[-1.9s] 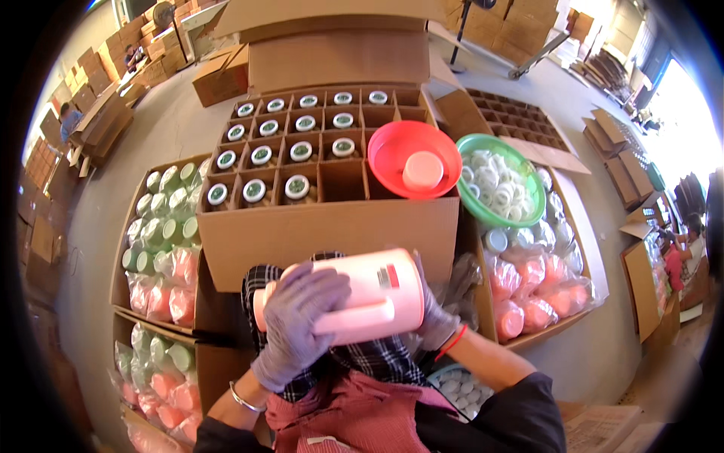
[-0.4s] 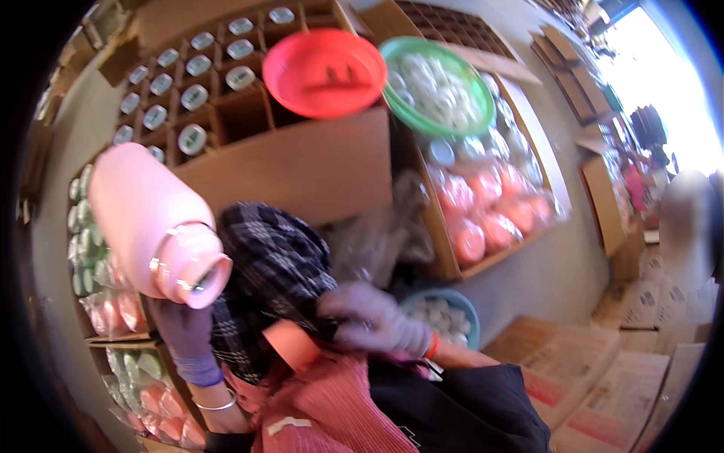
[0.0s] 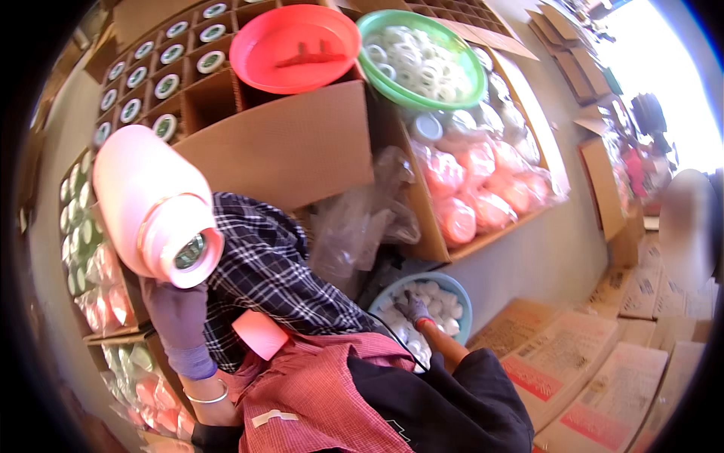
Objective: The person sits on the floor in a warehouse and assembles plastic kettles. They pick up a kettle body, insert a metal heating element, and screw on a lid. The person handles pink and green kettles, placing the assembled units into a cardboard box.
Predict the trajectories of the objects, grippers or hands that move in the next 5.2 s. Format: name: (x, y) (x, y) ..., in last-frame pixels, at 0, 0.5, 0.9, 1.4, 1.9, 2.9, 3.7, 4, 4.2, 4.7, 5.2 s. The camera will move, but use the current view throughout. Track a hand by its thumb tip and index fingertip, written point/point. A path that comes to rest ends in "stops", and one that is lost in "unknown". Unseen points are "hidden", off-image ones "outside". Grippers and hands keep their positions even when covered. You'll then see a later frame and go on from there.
pink kettle: (153, 202) (157, 196) (136, 208) (110, 206) (149, 283) (159, 283) (169, 310) (174, 317) (164, 311) (174, 356) (238, 336)
pink cup lid: (260, 334) (260, 334) (260, 334) (260, 334) (260, 334) (260, 334) (260, 334) (261, 339) (202, 326) (183, 239) (206, 288)
white stopper: hidden (298, 247) (196, 211) (172, 230) hidden hidden (225, 375) (234, 339) (222, 319) hidden hidden
red pronged tool: (310, 57) (310, 57) (310, 57) (310, 57) (303, 42) (140, 237) (296, 52) stops
left hand: (153, 265)/(158, 238) (150, 244)/(165, 212) (174, 245)/(179, 208) (125, 265)/(135, 236) (114, 297)/(124, 291) (124, 279)/(127, 268) (158, 347)/(142, 314) (185, 360)/(178, 337) (185, 352)/(178, 331) (122, 343)/(91, 304) (213, 359)/(200, 338)
right hand: (396, 303)/(406, 291) (291, 270)/(310, 228) (163, 256)/(176, 153) (179, 249)/(154, 190) (296, 59)/(297, 39) (142, 253)/(142, 234) (244, 206)/(235, 190) (275, 337)/(246, 318) (238, 342)/(195, 322) (174, 261)/(155, 237) (202, 300)/(184, 280)

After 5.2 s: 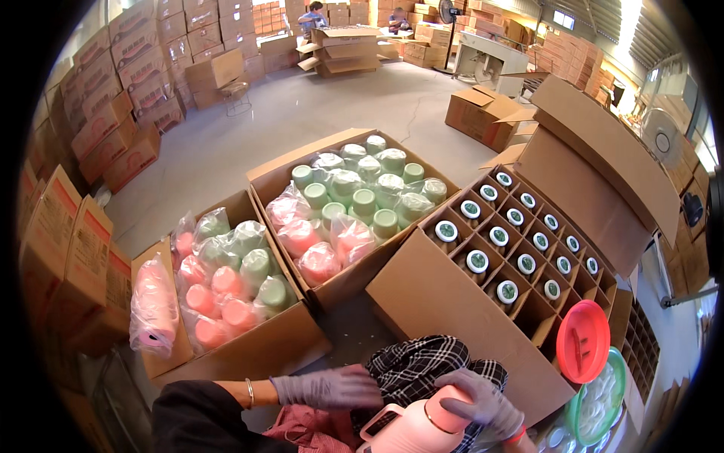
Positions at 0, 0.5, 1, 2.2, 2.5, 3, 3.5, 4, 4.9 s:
pink kettle: (413, 436) hidden hidden (414, 443) (414, 443) (414, 443) (407, 450) (326, 394) (277, 190)
pink cup lid: (449, 408) hidden hidden (443, 406) (443, 406) (443, 406) (445, 395) (281, 362) (275, 176)
clear plastic bag: hidden hidden (428, 177) (540, 313) (534, 324) (488, 392) (444, 427) (285, 374) (281, 177)
left hand: (355, 408)/(381, 400) (406, 220)/(408, 216) (421, 200)/(429, 192) (478, 376)/(476, 355) (476, 327)/(482, 319) (382, 404)/(394, 401) (366, 418)/(377, 405) (301, 403)/(314, 405) (274, 200)/(268, 203)
right hand: (439, 408)/(437, 383) (456, 379)/(448, 363) (473, 356)/(466, 343) (499, 350)/(535, 325) (507, 343)/(551, 325) (451, 452)/(468, 442) outside (383, 438)/(378, 422) (376, 331)/(379, 312)

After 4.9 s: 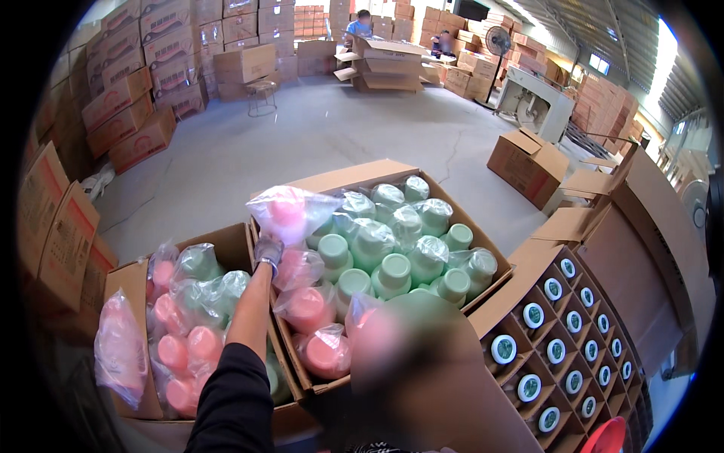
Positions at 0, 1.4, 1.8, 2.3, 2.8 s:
pink cup lid: (285, 208) (283, 226) stops
clear plastic bag: (292, 213) (275, 229) stops
green kettle: (351, 301) (360, 295) (421, 288) outside hidden
green cup lid: (353, 284) (361, 282) (447, 355) hidden hidden
left hand: (279, 239)/(272, 240) (354, 300)/(364, 269) (352, 304)/(343, 232) outside outside
right hand: outside outside outside/(480, 425) unknown

